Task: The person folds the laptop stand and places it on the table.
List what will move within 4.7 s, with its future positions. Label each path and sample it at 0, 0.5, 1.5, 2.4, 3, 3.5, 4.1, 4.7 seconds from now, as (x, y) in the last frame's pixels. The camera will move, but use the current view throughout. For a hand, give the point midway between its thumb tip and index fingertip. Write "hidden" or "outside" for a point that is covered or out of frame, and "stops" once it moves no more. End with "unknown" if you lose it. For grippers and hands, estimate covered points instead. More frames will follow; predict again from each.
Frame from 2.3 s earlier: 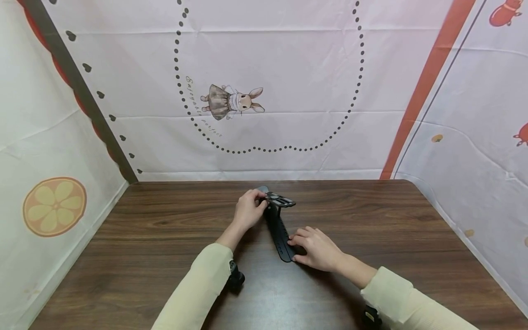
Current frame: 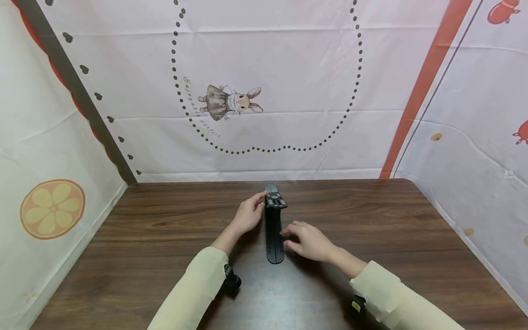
left hand: (262, 197) (261, 204) (265, 210) (265, 209) (265, 208) (265, 206) (264, 204) (264, 200)
right hand: (280, 239) (281, 214) (278, 212) (276, 209) (277, 208) (277, 206) stops

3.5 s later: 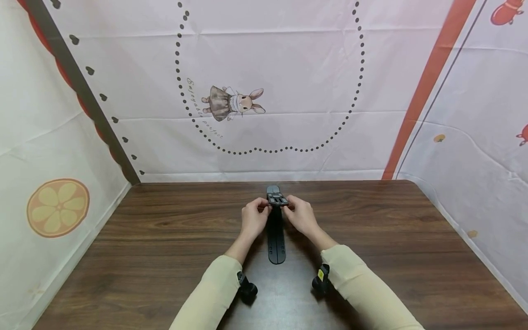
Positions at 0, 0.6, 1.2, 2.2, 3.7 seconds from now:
left hand: (267, 206) (266, 204) (266, 200) (267, 207) (265, 219)
right hand: (279, 207) (280, 204) (282, 204) (279, 207) (279, 218)

